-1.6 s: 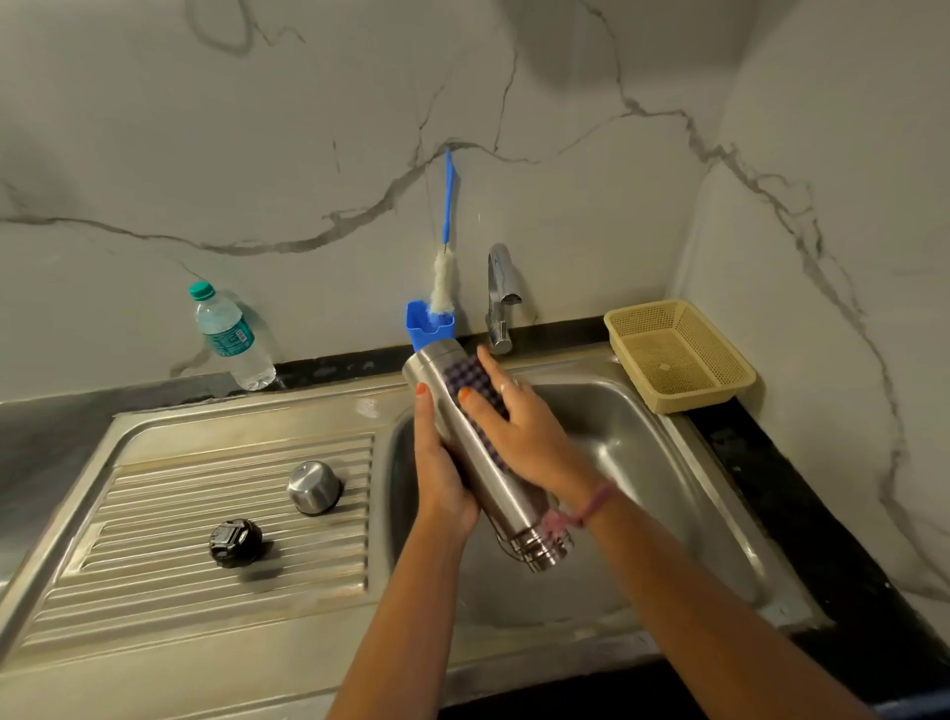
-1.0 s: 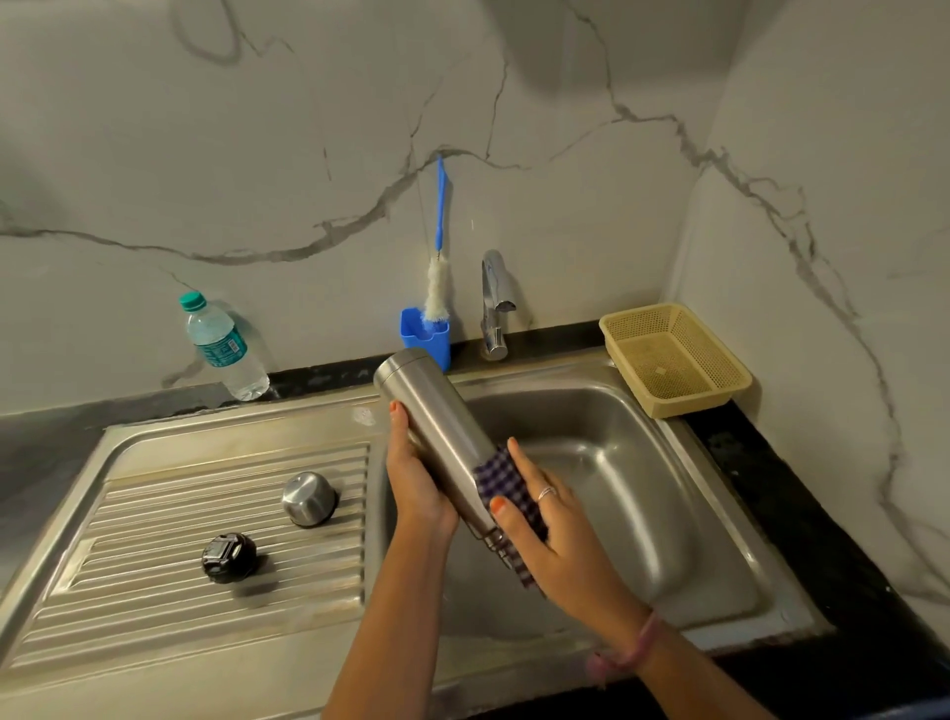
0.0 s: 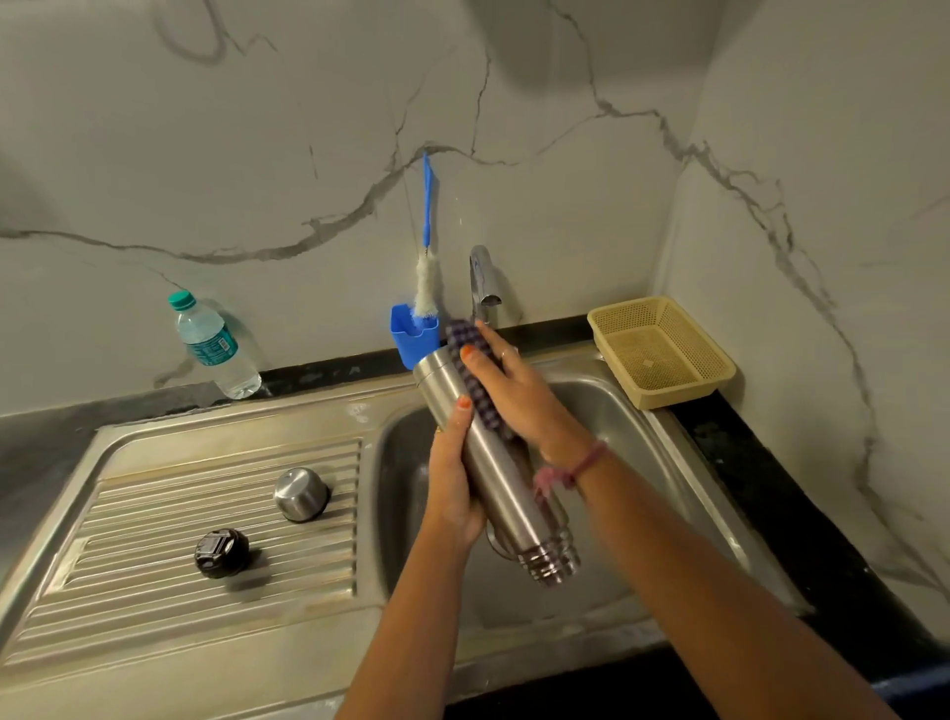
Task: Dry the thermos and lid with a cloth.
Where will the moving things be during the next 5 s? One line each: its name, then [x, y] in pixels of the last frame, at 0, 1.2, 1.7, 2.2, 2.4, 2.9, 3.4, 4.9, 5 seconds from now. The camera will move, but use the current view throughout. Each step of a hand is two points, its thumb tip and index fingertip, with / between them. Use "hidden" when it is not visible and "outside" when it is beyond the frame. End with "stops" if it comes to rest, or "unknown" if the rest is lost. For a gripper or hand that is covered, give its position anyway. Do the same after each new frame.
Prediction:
stainless steel thermos: [493, 460] [475, 431] [473, 419] [467, 410] [458, 394] [476, 389] [482, 379] [501, 387] [498, 387]
purple checkered cloth: [468, 356] [562, 546] [565, 536] [553, 491] [531, 470] [553, 482] [565, 485] [570, 533] [576, 531]
left hand: [477, 401]/[490, 400] [444, 372]/[475, 379] [478, 372]/[464, 381] [484, 365]/[460, 376] [492, 367]/[442, 375] [503, 360]/[465, 359] [513, 355]/[476, 349] [527, 378]/[521, 368] [530, 375]/[517, 367]
right hand: [463, 347]/[472, 317] [519, 537]/[488, 508] [517, 545]/[502, 501] [514, 534]/[507, 482] [504, 519]/[517, 442] [511, 515]/[514, 467] [516, 519]/[506, 478] [534, 520]/[504, 486] [536, 518]/[507, 483]

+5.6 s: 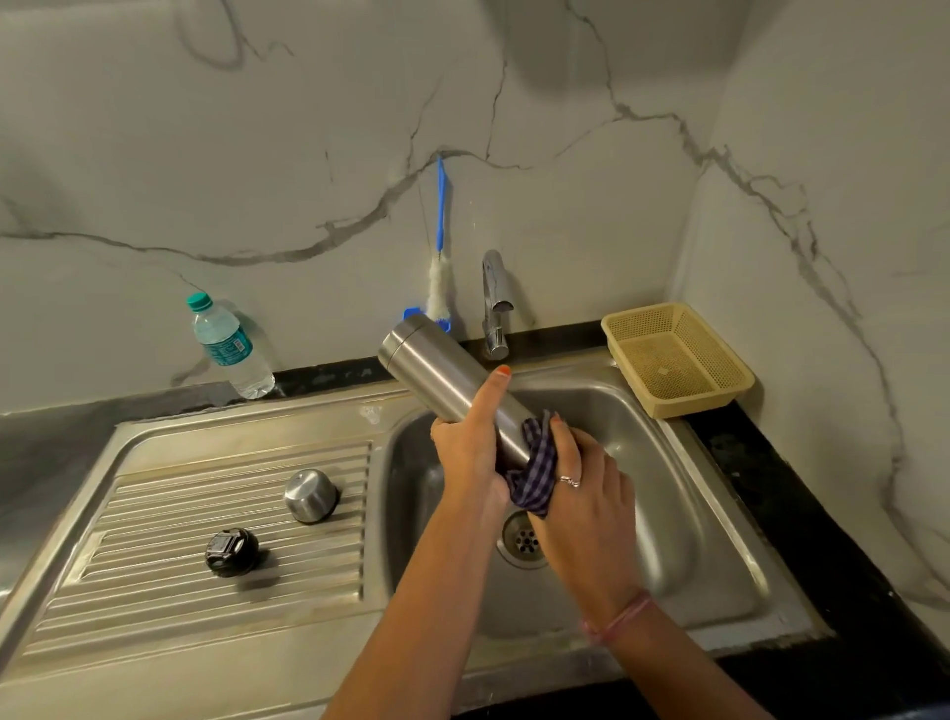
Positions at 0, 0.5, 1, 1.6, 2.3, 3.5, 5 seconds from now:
stainless steel thermos: [463, 390] [485, 390] [487, 409] [473, 398] [463, 395] [505, 398] [485, 448]
purple checkered cloth: [536, 468] [575, 536] [551, 588] [554, 498] [549, 490] [575, 561] [608, 547]
left hand: [512, 371]/[472, 400] [525, 398]/[505, 374] [512, 412]/[567, 361] [505, 386]/[479, 377] [491, 366]/[486, 369] [517, 379]/[534, 365] [457, 465]/[452, 377]
right hand: [531, 481]/[563, 423] [519, 526]/[507, 489] [515, 559]/[460, 537] [507, 529]/[505, 495] [504, 522]/[508, 483] [536, 531]/[495, 516] [565, 535]/[532, 527]

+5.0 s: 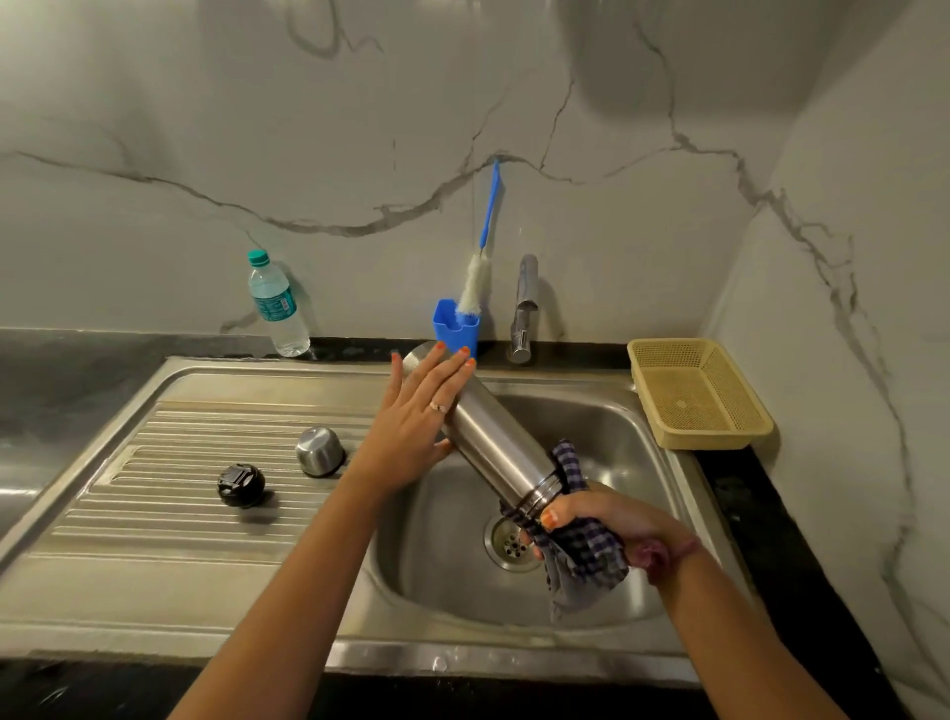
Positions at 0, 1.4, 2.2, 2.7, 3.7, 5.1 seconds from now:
stainless steel thermos: [482, 428] [189, 373] [198, 381] stops
purple checkered cloth: [582, 546] [409, 473] [407, 475] [406, 480] [418, 499] [493, 444]
black thermos stopper lid: [240, 484] [240, 484] [240, 484] [240, 484] [243, 474] [464, 439]
left hand: [457, 446]/[467, 360] [241, 406]/[208, 387] [249, 411]/[218, 395] [243, 419]/[194, 407] [268, 486]/[240, 455] [470, 450]/[466, 418]
right hand: [541, 523]/[514, 515] [414, 460]/[409, 444] [409, 461]/[415, 449] [412, 466]/[414, 454] [420, 487]/[439, 477] [476, 441]/[452, 429]

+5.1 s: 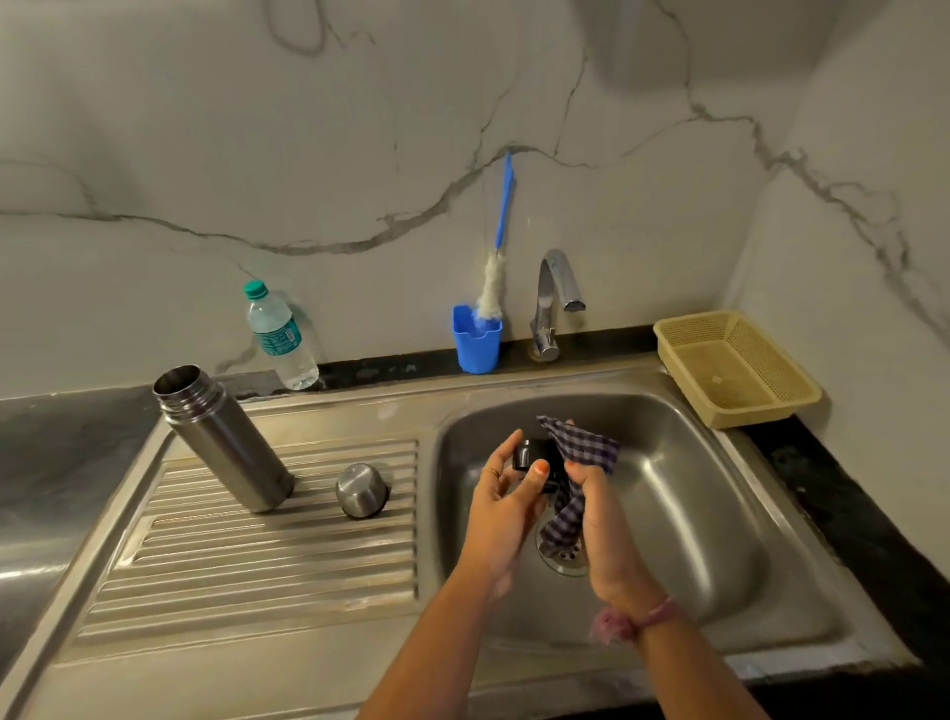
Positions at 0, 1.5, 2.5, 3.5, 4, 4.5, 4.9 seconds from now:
purple checkered cloth: [576, 463] [588, 449] [609, 447] [605, 449] [610, 438] [609, 436] [609, 461]
black thermos stopper lid: [536, 460] [549, 448] [568, 441] [564, 438] [560, 438] [567, 450] [565, 464]
left hand: [546, 471]/[530, 436] [555, 459]/[554, 429] [552, 452]/[557, 441] [545, 440]/[550, 418] [582, 460]/[561, 424] [576, 471]/[564, 432] [568, 458]/[564, 437]
right hand: [558, 463]/[526, 453] [564, 476]/[567, 412] [588, 463]/[587, 402] [580, 469]/[590, 401] [587, 450]/[573, 465] [590, 446]/[563, 422] [597, 474]/[566, 423]

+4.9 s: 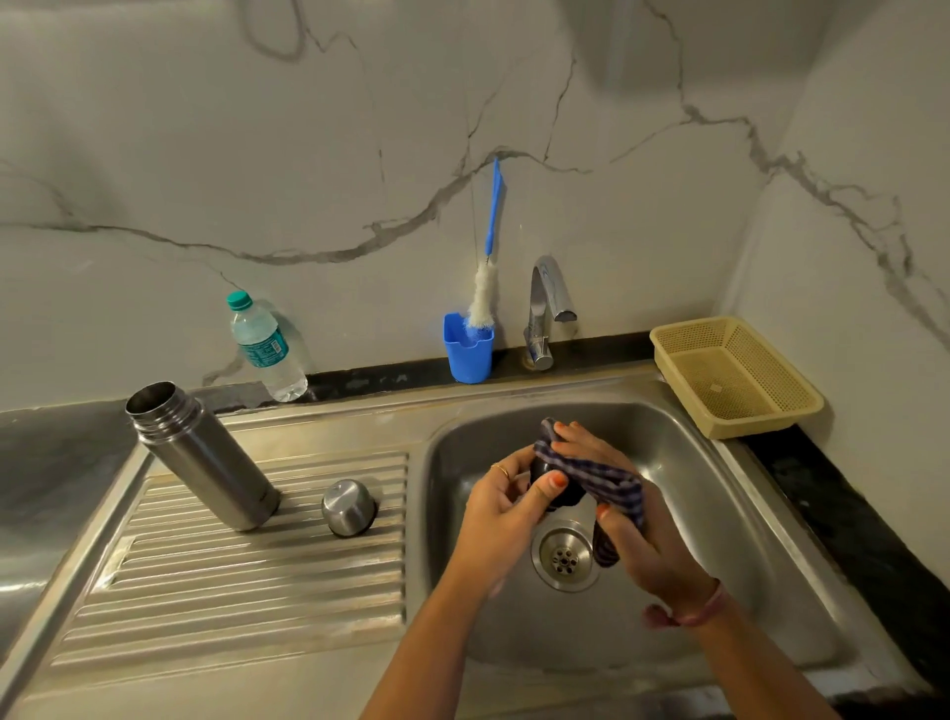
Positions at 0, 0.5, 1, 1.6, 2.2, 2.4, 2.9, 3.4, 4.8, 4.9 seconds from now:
purple checkered cloth: [601, 481] [572, 481] [541, 498] [527, 492] [533, 507] [502, 505] [488, 516] [491, 524] [530, 510] [524, 504]
black thermos stopper lid: [557, 482] [528, 474] [515, 490] [507, 495] [497, 504] [485, 508] [476, 512] hidden [497, 506] [499, 504]
left hand: [559, 477]/[555, 454] [506, 434]/[532, 444] [498, 436]/[527, 448] [486, 444]/[524, 458] [476, 464]/[517, 483] [470, 464]/[515, 478] [466, 457]/[515, 475] [461, 451]/[521, 476] [505, 457]/[534, 474] [511, 467]/[540, 482]
right hand: [588, 496]/[556, 441] [551, 482]/[539, 446] [542, 511]/[517, 462] [521, 501]/[502, 458] [520, 514]/[506, 475] [485, 512]/[480, 468] [480, 529]/[470, 470] [480, 537]/[472, 476] [505, 498]/[499, 453] [514, 485]/[501, 447]

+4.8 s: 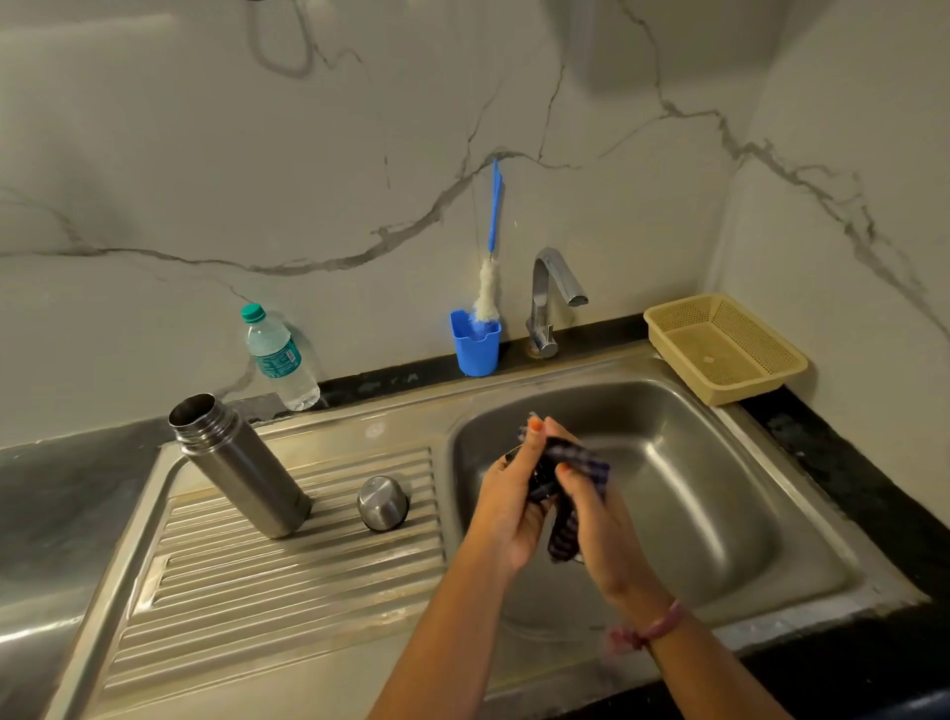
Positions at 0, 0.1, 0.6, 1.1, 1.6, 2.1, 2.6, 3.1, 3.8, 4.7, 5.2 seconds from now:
purple checkered cloth: [574, 475] [568, 470] [558, 456] [562, 453] [563, 454] [591, 478] [580, 464] [569, 454] [570, 502] [585, 475] [606, 406]
black thermos stopper lid: [540, 477] [543, 474] [524, 455] [524, 452] [539, 467] [553, 456] [554, 452] [547, 454] [536, 457] [552, 430] [560, 408]
left hand: [546, 429]/[567, 446] [552, 439]/[576, 452] [497, 414]/[546, 425] [536, 426]/[545, 435] [553, 429]/[547, 433] [584, 466]/[545, 428] [538, 429]/[561, 439] [549, 441]/[588, 454] [555, 447]/[545, 431] [575, 420]/[568, 409] [589, 397]/[571, 408]
right hand: [551, 466]/[539, 428] [556, 454]/[541, 421] [536, 464]/[541, 414] [542, 450]/[532, 414] [550, 439]/[530, 417] [594, 426]/[563, 438] [589, 428]/[566, 405] [564, 472]/[550, 446] [554, 442]/[521, 460] [580, 433]/[562, 421] [590, 425]/[601, 384]

